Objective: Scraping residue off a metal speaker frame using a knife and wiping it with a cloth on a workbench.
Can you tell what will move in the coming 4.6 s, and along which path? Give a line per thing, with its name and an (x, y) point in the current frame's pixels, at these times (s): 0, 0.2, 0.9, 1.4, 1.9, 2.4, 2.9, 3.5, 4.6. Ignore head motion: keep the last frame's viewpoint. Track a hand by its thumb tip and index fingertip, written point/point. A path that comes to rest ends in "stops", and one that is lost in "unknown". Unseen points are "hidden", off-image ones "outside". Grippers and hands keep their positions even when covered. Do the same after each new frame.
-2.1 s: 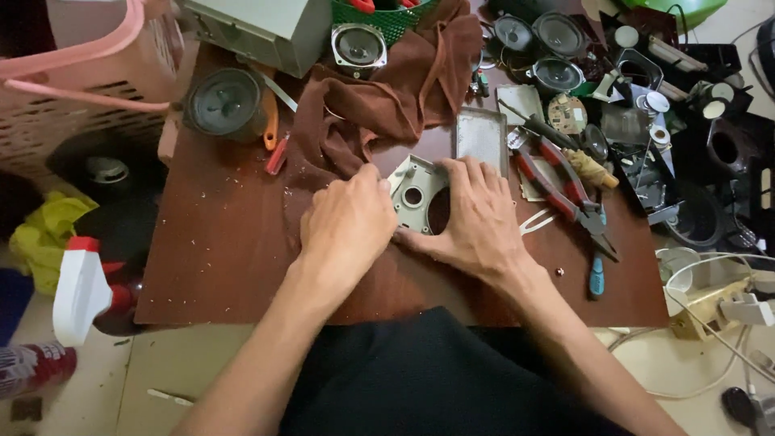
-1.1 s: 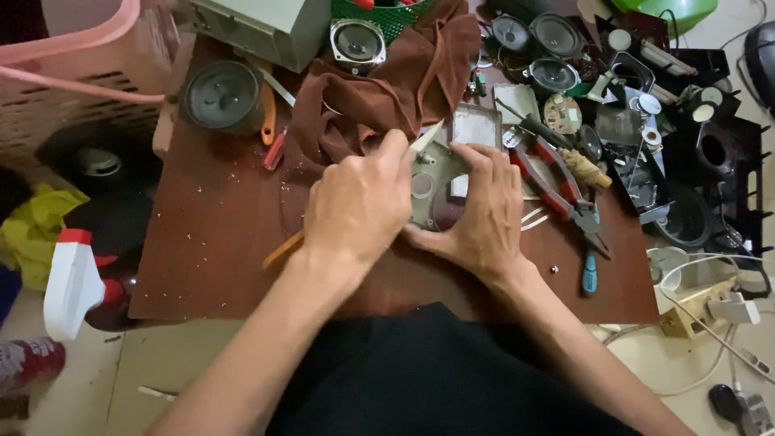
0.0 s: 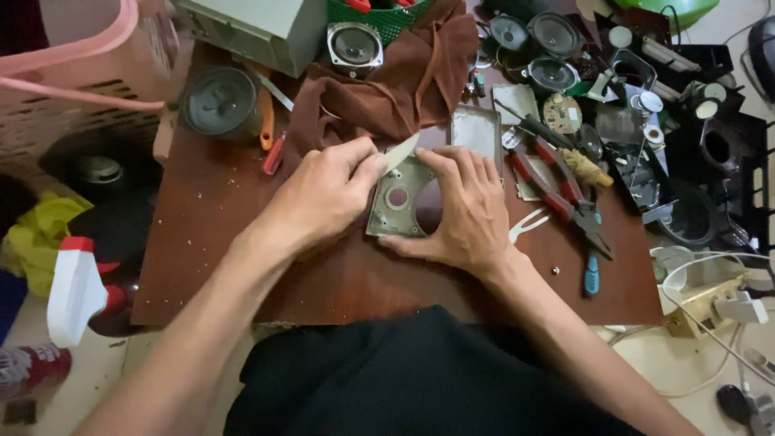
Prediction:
knife with long wooden handle: (337, 189) (327, 192) (329, 186) (332, 184) (331, 187) (321, 185) (317, 189) (308, 198) (317, 205)
left hand: (381, 158)/(374, 176) (375, 161)/(367, 175) (372, 152)/(368, 176) (373, 154)/(369, 184) (370, 152)/(369, 171) (377, 156)/(364, 170) (350, 180)/(350, 179) (359, 186)/(353, 187) (361, 186)/(360, 198)
right hand: (383, 242)/(419, 151) (380, 239)/(413, 151) (379, 234)/(410, 146) (380, 233)/(412, 145) (381, 236)/(411, 144) (379, 233)/(416, 143) (378, 233)/(429, 188) (380, 241)/(431, 197) (383, 242)/(431, 201)

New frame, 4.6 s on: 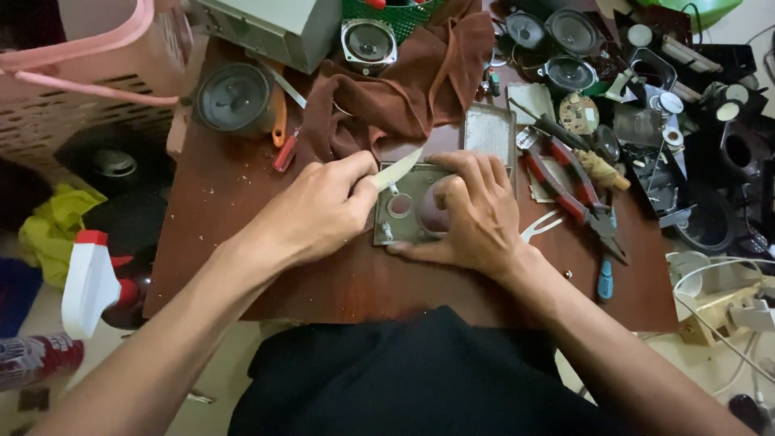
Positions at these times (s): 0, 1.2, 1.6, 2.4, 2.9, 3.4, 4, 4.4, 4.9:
grey rectangular speaker frame: (418, 208) (423, 196) (424, 196) (425, 196) (426, 197) (426, 196) (468, 166) (525, 140) (516, 131)
knife with long wooden handle: (327, 202) (264, 174) (253, 170) (270, 147) (268, 148) (278, 151) (345, 152) (376, 175) (359, 221)
left hand: (372, 184)/(370, 196) (337, 180)/(345, 177) (379, 166)/(358, 174) (381, 164)/(355, 172) (379, 161)/(354, 170) (380, 168)/(359, 174) (424, 134)/(410, 135) (455, 160)/(442, 151) (425, 191)/(423, 184)
right hand: (391, 241)/(442, 200) (406, 237)/(422, 144) (398, 239)/(424, 150) (399, 240)/(427, 150) (399, 239)/(428, 152) (400, 238)/(425, 150) (447, 215)/(507, 172) (480, 181)/(481, 159) (473, 175)/(498, 163)

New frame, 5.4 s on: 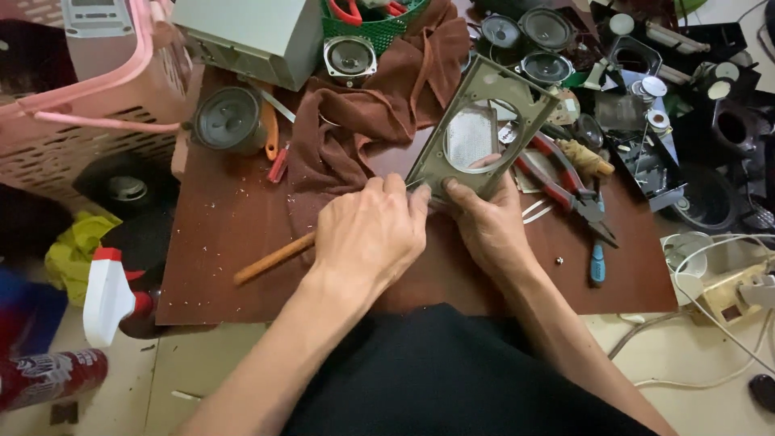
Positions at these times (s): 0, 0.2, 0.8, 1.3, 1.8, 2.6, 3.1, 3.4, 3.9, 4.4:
knife with long wooden handle: (332, 231) (333, 231) (321, 227) (332, 228) (338, 227) (338, 237) (355, 245) (365, 248) (366, 249) (379, 248)
left hand: (426, 189)/(393, 206) (434, 202)/(391, 209) (436, 210)/(391, 209) (432, 194)/(393, 210) (436, 191)/(392, 211) (440, 191)/(395, 206) (452, 188)/(403, 209) (451, 185)/(412, 215) (453, 185)/(411, 214) (458, 172)/(421, 212)
right hand: (445, 182)/(469, 167) (441, 185)/(465, 170) (438, 189)/(458, 166) (438, 180)/(457, 156) (441, 175)/(458, 153) (439, 180)/(456, 157) (453, 170)/(464, 157) (453, 169)/(462, 159) (453, 170)/(461, 156) (459, 177)/(460, 168)

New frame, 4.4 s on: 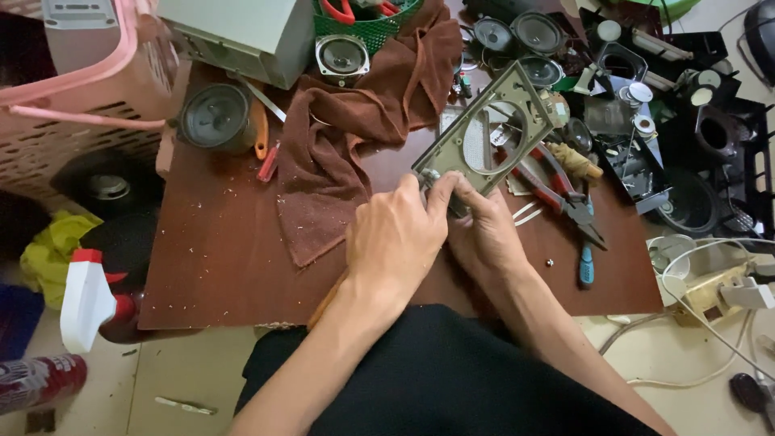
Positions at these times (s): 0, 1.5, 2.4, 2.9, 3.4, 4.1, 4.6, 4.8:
grey rectangular speaker frame: (486, 137) (479, 130) (480, 130) (486, 133) (486, 135) (486, 145) (480, 153) (487, 148)
knife with long wooden handle: (373, 251) (354, 247) (353, 248) (367, 235) (371, 241) (376, 224) (376, 236) (390, 218)
left hand: (453, 175)/(415, 215) (439, 188)/(402, 212) (446, 190)/(403, 217) (460, 188)/(422, 208) (463, 179)/(416, 201) (454, 148)/(423, 185) (454, 171)/(413, 200) (450, 166)/(426, 186)
right hand: (452, 179)/(453, 170) (443, 173)/(456, 154) (445, 164)/(451, 155) (453, 168)/(454, 164) (461, 173)/(459, 173) (464, 158)/(453, 149) (483, 155)/(453, 158) (484, 150)/(439, 145)

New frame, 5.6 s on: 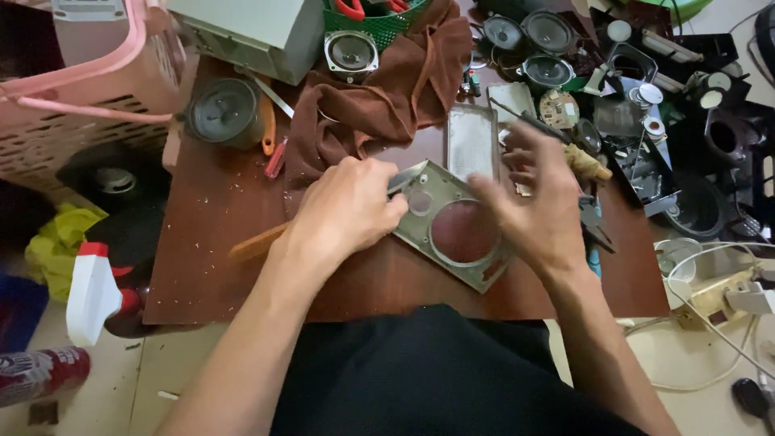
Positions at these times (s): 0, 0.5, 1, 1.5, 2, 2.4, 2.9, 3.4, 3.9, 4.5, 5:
grey rectangular speaker frame: (451, 226) (448, 219) (461, 200) (450, 208) (452, 209) (429, 216) (426, 220) (427, 220) (426, 222) (419, 225) (420, 225)
knife with long wooden handle: (329, 210) (366, 214) (407, 227) (391, 214) (394, 216) (314, 210) (322, 157) (333, 152) (338, 153) (325, 152) (323, 157)
left hand: (400, 199)/(387, 203) (394, 189)/(398, 168) (446, 188)/(450, 176) (438, 173)/(454, 167) (445, 178)/(459, 166) (409, 154)/(405, 160) (396, 148)/(413, 156) (421, 157)/(416, 163) (421, 159)/(417, 161) (419, 163)/(410, 151) (410, 157)/(405, 158)
right hand: (467, 179)/(512, 120) (446, 177)/(463, 187) (481, 170)/(467, 174) (478, 169)/(461, 171) (481, 171)/(468, 175) (455, 170)/(457, 191) (456, 172)/(451, 189) (454, 171)/(453, 189) (454, 171)/(453, 190) (446, 178)/(443, 191) (446, 176)/(441, 189)

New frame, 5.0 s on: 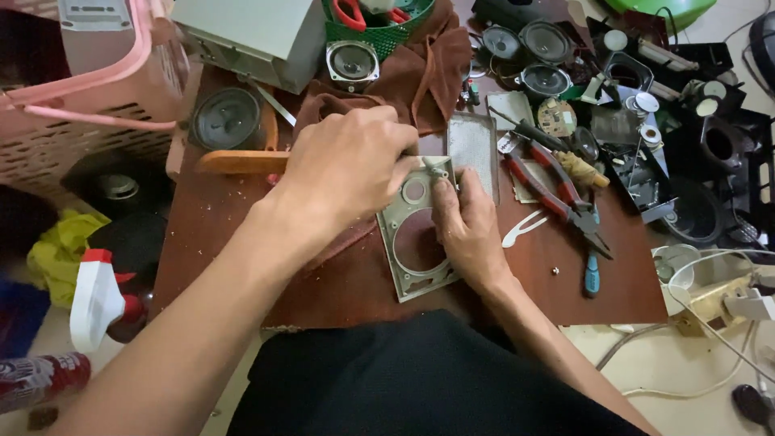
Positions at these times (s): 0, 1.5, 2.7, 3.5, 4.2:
grey rectangular speaker frame: (419, 229) (416, 237) (412, 239) (446, 262) (439, 216)
knife with long wooden handle: (323, 162) (329, 171) (320, 179) (377, 230) (386, 219)
left hand: (410, 162)/(404, 163) (411, 163)/(410, 168) (403, 164)/(397, 168) (425, 182)/(428, 173) (427, 181)/(445, 175)
right hand: (444, 181)/(440, 194) (434, 186)/(430, 194) (429, 189)/(427, 197) (448, 175)/(450, 195) (464, 174)/(457, 179)

